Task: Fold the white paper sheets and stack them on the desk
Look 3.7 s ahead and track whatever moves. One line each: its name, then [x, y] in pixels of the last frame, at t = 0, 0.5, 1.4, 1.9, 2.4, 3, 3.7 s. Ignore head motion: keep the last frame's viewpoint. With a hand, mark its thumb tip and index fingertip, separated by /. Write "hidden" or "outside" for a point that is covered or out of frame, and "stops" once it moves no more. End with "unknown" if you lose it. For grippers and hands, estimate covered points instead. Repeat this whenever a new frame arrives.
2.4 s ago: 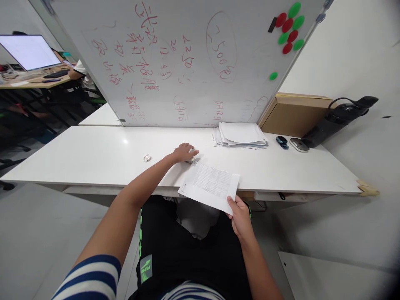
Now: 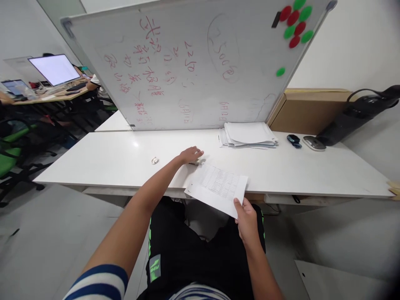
white printed paper sheets: [217, 188] [236, 158] [182, 138] stops
beige stapler: [195, 163] [195, 172] [187, 170] [187, 170] [187, 170] [193, 168] [202, 158]
left hand: [204, 151]/[201, 152] [204, 161]/[201, 160] [161, 161]/[160, 155] [160, 162]/[159, 154] [159, 161]/[155, 152] [192, 171]/[193, 163] [202, 161]/[201, 158]
right hand: [236, 198]/[233, 194] [246, 170]/[245, 170] [193, 138]/[195, 139] [195, 141]/[200, 138] [251, 153]/[251, 150] [254, 154]/[251, 154] [253, 154]/[252, 151]

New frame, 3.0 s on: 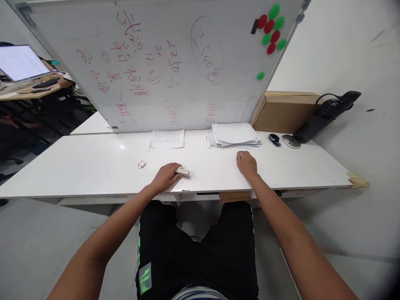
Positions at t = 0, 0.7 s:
beige stapler: [181, 172] [191, 161]
left hand: [181, 175]/[182, 166] [190, 164]/[189, 161]

